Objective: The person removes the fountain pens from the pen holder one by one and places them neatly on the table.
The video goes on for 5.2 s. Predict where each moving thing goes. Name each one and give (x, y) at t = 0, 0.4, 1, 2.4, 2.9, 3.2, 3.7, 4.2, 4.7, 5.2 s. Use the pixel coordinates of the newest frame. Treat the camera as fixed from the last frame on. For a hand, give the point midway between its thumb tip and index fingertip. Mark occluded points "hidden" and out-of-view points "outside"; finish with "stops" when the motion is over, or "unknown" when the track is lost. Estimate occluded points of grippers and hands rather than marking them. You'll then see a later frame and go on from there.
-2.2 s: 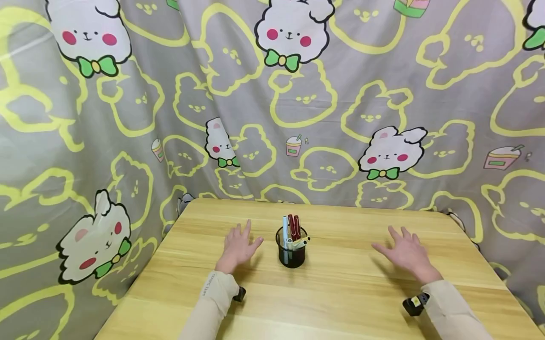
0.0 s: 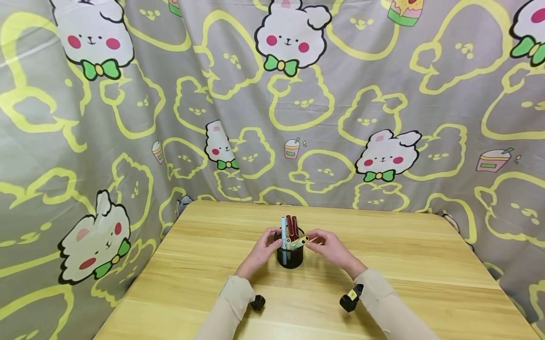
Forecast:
yellow fountain pen: (301, 240) (301, 239) (299, 240) (297, 237) (300, 233) (303, 230) (305, 225) (311, 217) (325, 210) (336, 219)
right hand: (307, 242) (306, 242) (306, 242) (304, 234) (307, 228) (312, 222) (320, 213) (328, 205) (341, 197) (346, 200)

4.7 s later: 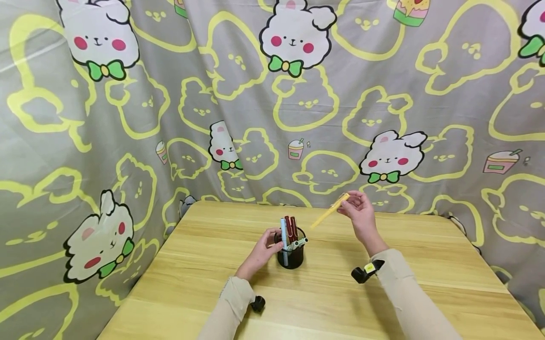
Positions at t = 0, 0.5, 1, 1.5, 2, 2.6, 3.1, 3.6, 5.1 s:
yellow fountain pen: (330, 212) (341, 220) (345, 227) (343, 237) (342, 246) (336, 252) (333, 256) (331, 257) (333, 264)
right hand: (346, 198) (351, 201) (349, 209) (346, 218) (345, 227) (338, 234) (334, 238) stops

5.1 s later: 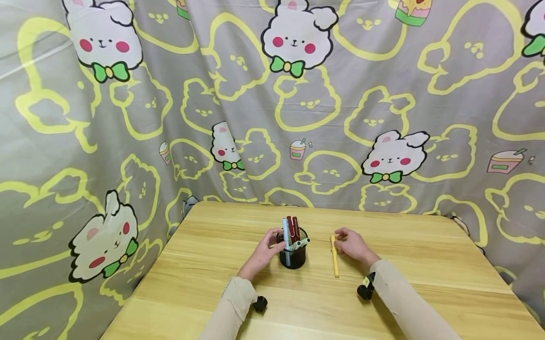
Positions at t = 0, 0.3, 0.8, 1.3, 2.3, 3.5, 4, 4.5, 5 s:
pale green fountain pen: (300, 244) (300, 244) (300, 244) (301, 243) (298, 239) (297, 236) (297, 236) (301, 232) (308, 227)
right hand: (337, 239) (332, 239) (316, 245) (308, 244) (304, 235) (301, 231) (302, 231) (310, 226) (322, 217)

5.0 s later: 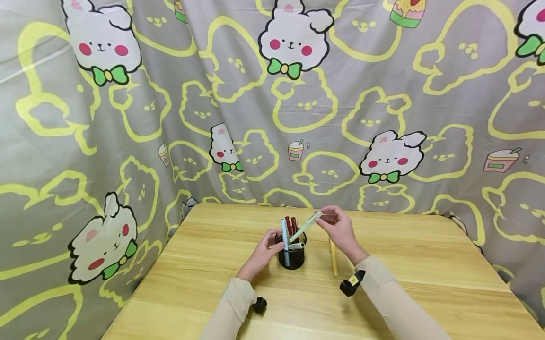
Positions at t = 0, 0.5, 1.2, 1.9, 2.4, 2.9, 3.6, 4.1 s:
pale green fountain pen: (306, 227) (318, 217) (334, 220) (342, 231) (349, 243) (349, 251) (347, 253) (343, 256)
right hand: (320, 217) (335, 206) (346, 204) (349, 212) (351, 223) (351, 230) (346, 236) (342, 239)

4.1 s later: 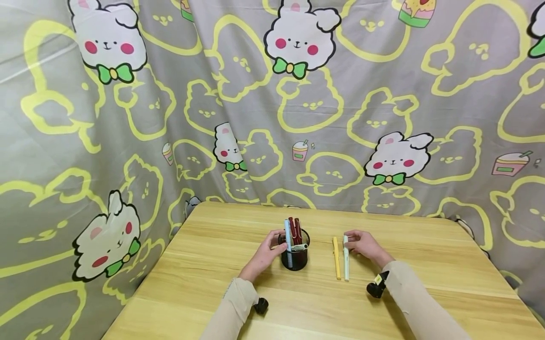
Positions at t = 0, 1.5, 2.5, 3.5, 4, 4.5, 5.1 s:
right hand: (346, 241) (344, 243) (344, 244) (329, 243) (311, 249) (305, 249) (301, 250)

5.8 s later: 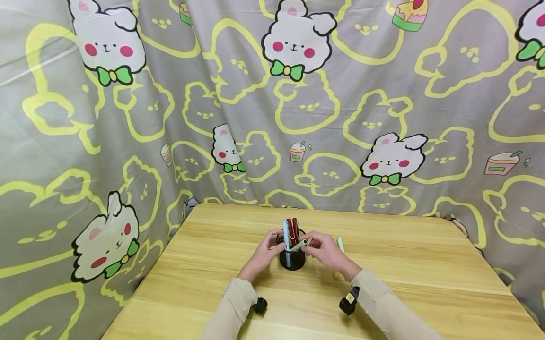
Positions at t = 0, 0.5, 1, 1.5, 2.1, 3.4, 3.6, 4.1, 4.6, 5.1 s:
pale green fountain pen: (299, 246) (302, 243) (305, 236) (312, 231) (321, 224) (359, 232) (362, 236) (363, 247) (362, 253) (359, 257)
right hand: (301, 245) (307, 239) (314, 227) (321, 218) (334, 211) (367, 215) (367, 218) (366, 230) (363, 237) (359, 243)

